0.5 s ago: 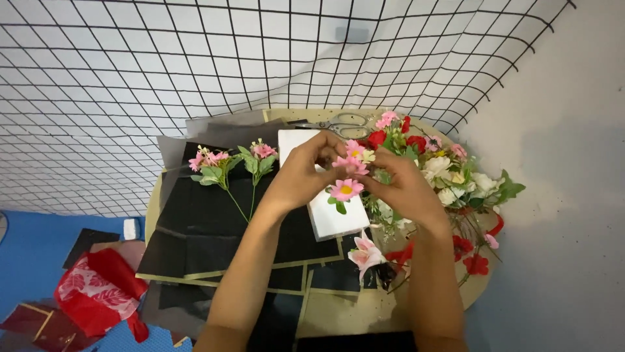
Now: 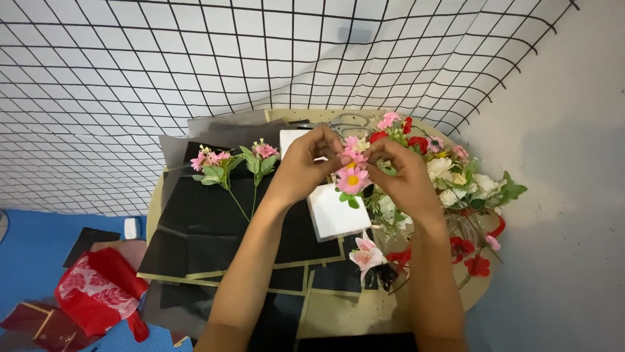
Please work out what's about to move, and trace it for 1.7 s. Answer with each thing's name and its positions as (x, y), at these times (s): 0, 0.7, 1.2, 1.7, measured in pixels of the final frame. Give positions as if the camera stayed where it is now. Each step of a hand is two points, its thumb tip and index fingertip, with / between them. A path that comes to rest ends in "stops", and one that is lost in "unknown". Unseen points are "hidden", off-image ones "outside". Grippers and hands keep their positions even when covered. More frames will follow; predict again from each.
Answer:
pink daisy flower sprig: (353, 168) (351, 166) (352, 161) (349, 156)
left hand: (347, 162)/(345, 151) (346, 152)/(331, 136) stops
right hand: (362, 167)/(363, 157) (351, 171)/(358, 150) (358, 184)/(355, 146) (385, 172)/(384, 127)

